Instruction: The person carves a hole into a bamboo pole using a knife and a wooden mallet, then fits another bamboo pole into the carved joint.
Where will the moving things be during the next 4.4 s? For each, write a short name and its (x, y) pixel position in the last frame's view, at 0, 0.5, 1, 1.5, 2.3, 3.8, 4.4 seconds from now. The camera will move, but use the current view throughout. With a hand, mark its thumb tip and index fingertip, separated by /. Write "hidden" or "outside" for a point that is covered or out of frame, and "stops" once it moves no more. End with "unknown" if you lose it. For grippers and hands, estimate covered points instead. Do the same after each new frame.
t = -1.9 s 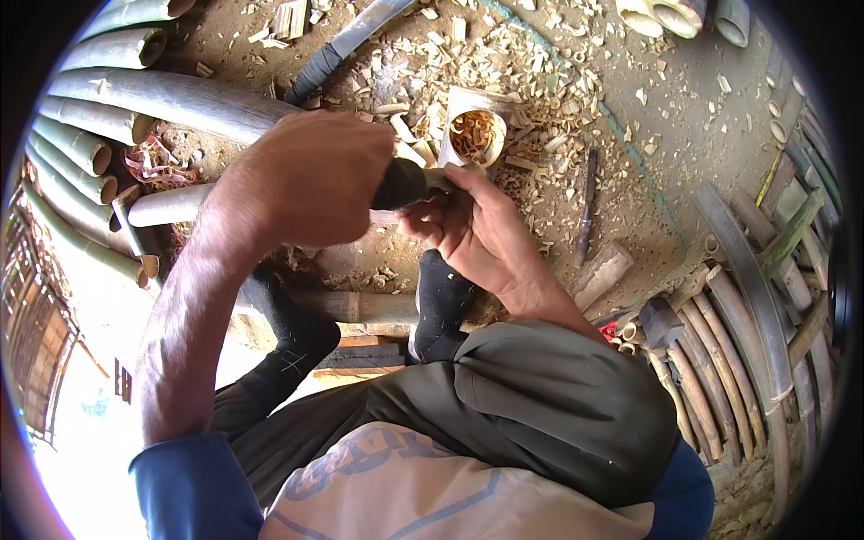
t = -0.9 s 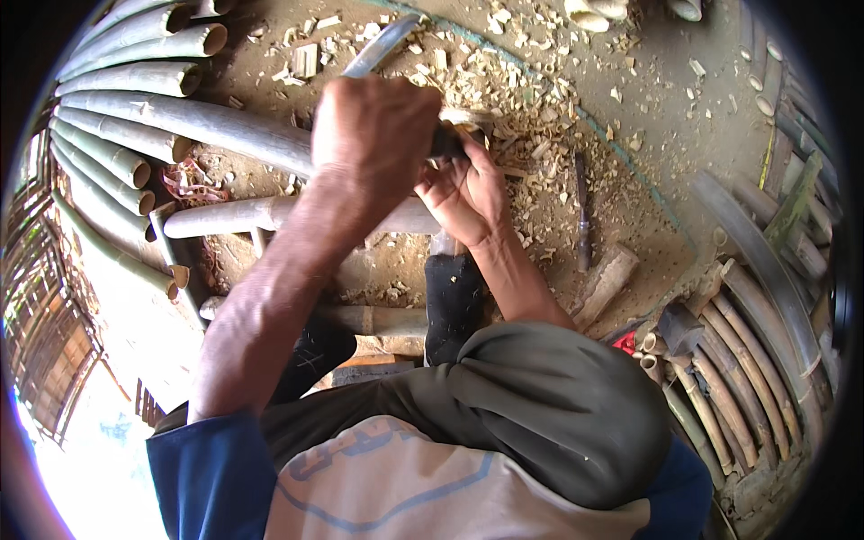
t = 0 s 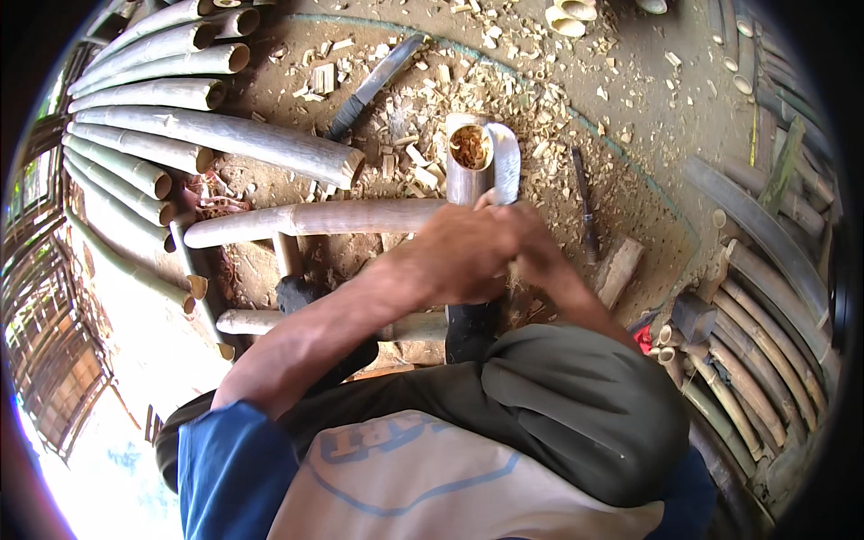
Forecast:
curved knife with black-wrapped wooden handle: (505, 193) (535, 130) (561, 69) (559, 69) (516, 229) (492, 178) (582, 212)
left hand: (494, 277)/(494, 250) (545, 157)/(590, 128) (511, 119)/(483, 50) (502, 113)/(469, 46) (505, 223)/(551, 188) (550, 199)/(545, 122) (549, 207)/(547, 114)
right hand: (492, 207)/(476, 216) (541, 153)/(545, 149) (507, 108)/(511, 113) (503, 115)/(500, 112) (506, 195)/(505, 199) (516, 186)/(516, 165) (510, 196)/(516, 167)

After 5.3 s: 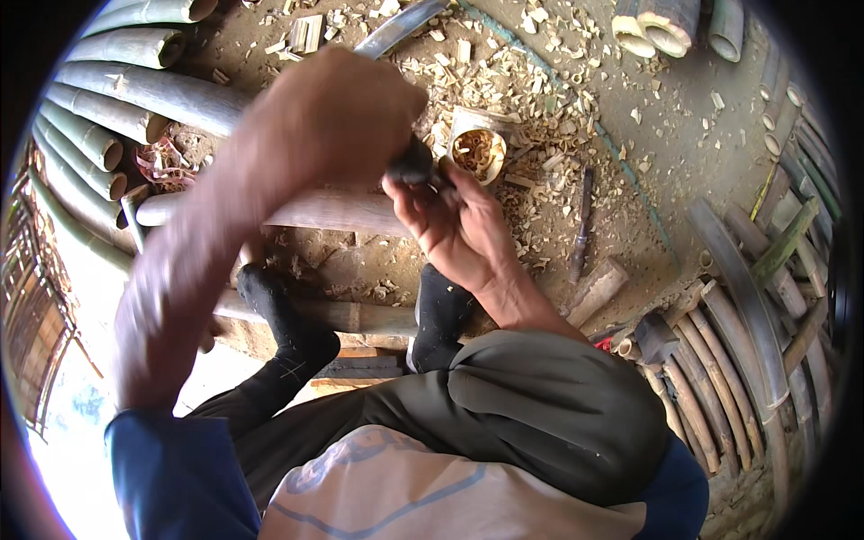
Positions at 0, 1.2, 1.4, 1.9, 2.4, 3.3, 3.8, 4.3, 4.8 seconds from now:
curved knife with black-wrapped wooden handle: (419, 165) (467, 173) (457, 239) (538, 179) (623, 120) (541, 223) (550, 234) stops
narrow chisel with round handle: (585, 224) (585, 224) (585, 224) (585, 224) (585, 224) (585, 224) (586, 227) (611, 295) (594, 180)
frayed bamboo club mallet: (497, 304) (497, 304) (497, 304) (497, 304) (497, 304) (497, 304) (497, 304) (497, 304) (530, 310)
left hand: (357, 142)/(378, 127) (401, 162)/(394, 146) (407, 276)/(407, 261) (556, 189)/(621, 172) (523, 150)/(512, 57) (480, 196)/(478, 126) (471, 191)/(476, 151) (596, 201)/(622, 243) (607, 195)/(578, 175)
right hand: (457, 159)/(419, 158) (475, 139)/(451, 146) (459, 193)/(431, 203) (559, 161)/(561, 159) (521, 98)/(538, 112) (525, 213)/(545, 204) (560, 258)/(575, 251) (579, 316)/(564, 298) (504, 343)/(538, 317)

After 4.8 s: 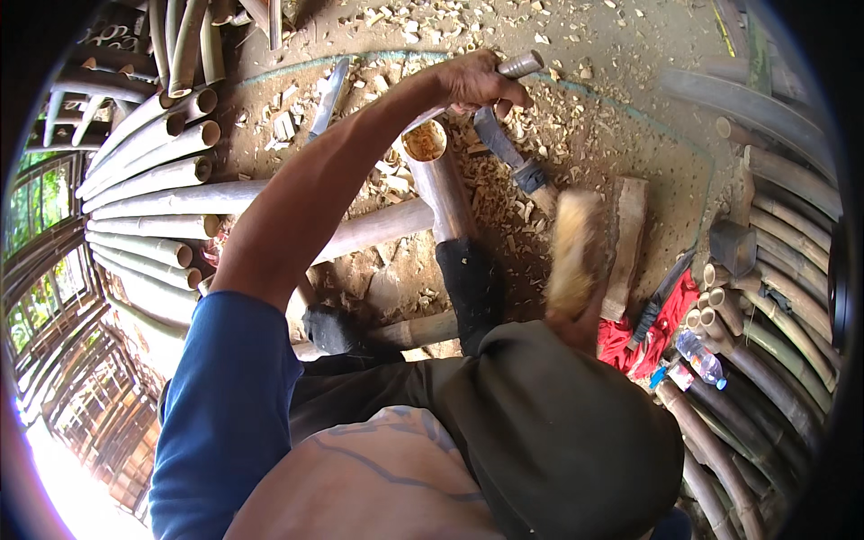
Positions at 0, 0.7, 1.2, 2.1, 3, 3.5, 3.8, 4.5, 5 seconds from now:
narrow chisel with round handle: (473, 89) (445, 96) (436, 94) (483, 140) (438, 142) (429, 160) (435, 139) (457, 154) (429, 75)
frayed bamboo club mallet: (571, 267) (617, 105) (639, 79) (662, 201) (633, 148) (640, 166) (538, 168) (579, 178) (606, 164)
left hand: (534, 105)/(507, 110) (511, 99)/(493, 111) (498, 106)/(493, 110) (522, 135)/(516, 134) (504, 133)/(495, 124) (491, 159)/(502, 139) (496, 124)/(496, 130) (519, 153)/(512, 142) (509, 56)/(508, 63)
right hand: (555, 309)/(587, 274) (604, 99)/(650, 12) unknown

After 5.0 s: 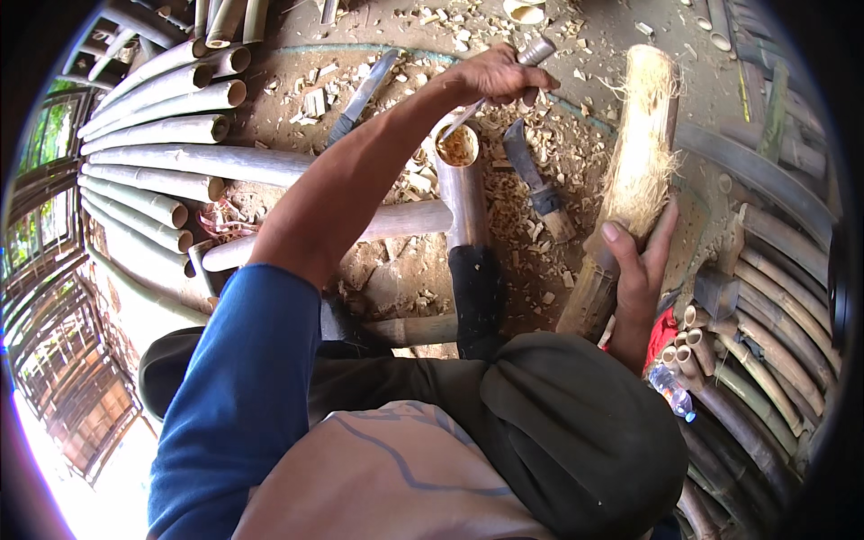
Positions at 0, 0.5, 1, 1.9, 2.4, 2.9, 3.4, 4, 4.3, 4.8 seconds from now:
narrow chisel with round handle: (497, 86) (498, 101) (498, 98) (468, 138) (483, 108) (461, 112) (504, 197) (447, 137) (472, 147) (508, 162)
frayed bamboo club mallet: (632, 200) (598, 139) (629, 126) (516, 125) (598, 177) (534, 83) (604, 174) (526, 131) (501, 156) (645, 221)
left hand: (558, 87)/(552, 91) (541, 107)/(542, 104) (549, 101)/(542, 107) (504, 151)/(511, 138) (535, 132)/(525, 120) (487, 130)/(497, 119) (540, 211)/(538, 202) (475, 131)/(479, 129) (491, 140)/(489, 115) (553, 166)/(541, 159)
right hand: (617, 222)/(656, 181) (578, 152)/(631, 95) (614, 123)/(661, 85) (518, 169)/(528, 66) (598, 209)/(603, 148) (513, 134)/(539, 6) (582, 220)/(635, 146) (510, 186)/(563, 58) (503, 212)/(535, 105) (634, 250)/(658, 203)

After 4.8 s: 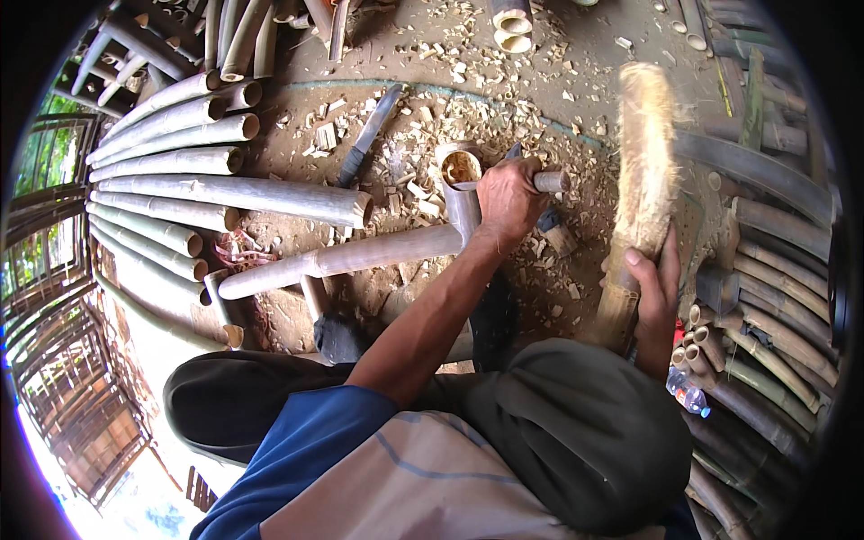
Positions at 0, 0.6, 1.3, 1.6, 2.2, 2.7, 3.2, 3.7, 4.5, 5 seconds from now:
narrow chisel with round handle: (510, 184) (502, 180) (482, 133) (456, 138) (428, 138) (403, 157) (422, 166) (420, 167) (416, 169) (432, 171)
frayed bamboo club mallet: (640, 223) (597, 193) (607, 218) (612, 155) (602, 137) (499, 102) (368, 141) (439, 134) (442, 79) (366, 150)
left hand: (551, 183)/(540, 178) (531, 177)/(527, 174) (517, 143)/(511, 139) (489, 155)/(482, 149) (447, 119)/(449, 127) (381, 122)/(393, 126) (404, 130)/(412, 129) (460, 124)/(453, 115) (428, 139)/(433, 160) (443, 145)/(451, 148)
right hand: (632, 250)/(650, 205) (551, 245)/(612, 172) (579, 258)/(627, 205) (547, 203)/(599, 116) (600, 183)/(595, 101) (478, 115)/(485, 32) (437, 159)/(335, 107) (510, 153)/(425, 103) (445, 126)/(356, 29) (434, 166)/(363, 117)

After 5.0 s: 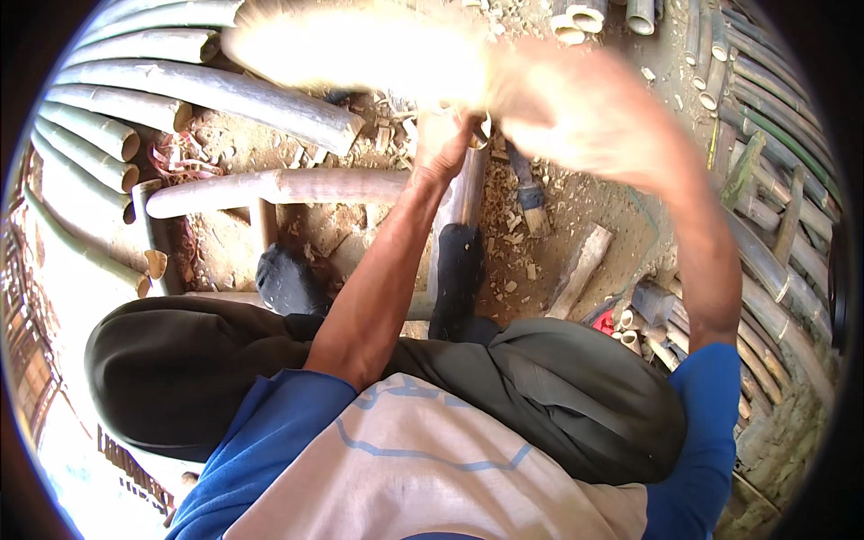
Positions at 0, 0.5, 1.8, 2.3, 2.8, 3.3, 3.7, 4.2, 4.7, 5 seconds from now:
narrow chisel with round handle: (456, 119) (481, 111) (438, 114) (463, 112) (454, 102) (444, 92) (439, 88) (442, 94) (457, 99) (486, 90)
frayed bamboo club mallet: (452, 70) (501, 76) (570, 85) (481, 76) (545, 101) (583, 89) (586, 85) (545, 84) (515, 86) (548, 90)
left hand: (484, 98)/(483, 103) (520, 114)/(512, 119) (463, 88)/(466, 100) (496, 97)/(498, 97) (497, 86)/(502, 90) (464, 55)/(458, 65) (456, 47)/(453, 54) (462, 56)/(458, 67) (472, 75)/(485, 74) (512, 99)/(520, 99)
right hand: (517, 120)/(474, 36) (570, 116)/(539, 47) (560, 135)/outside (534, 125)/(506, 48) (567, 153)/(554, 61) (581, 149)/(591, 30) (577, 151)/(590, 17) unknown

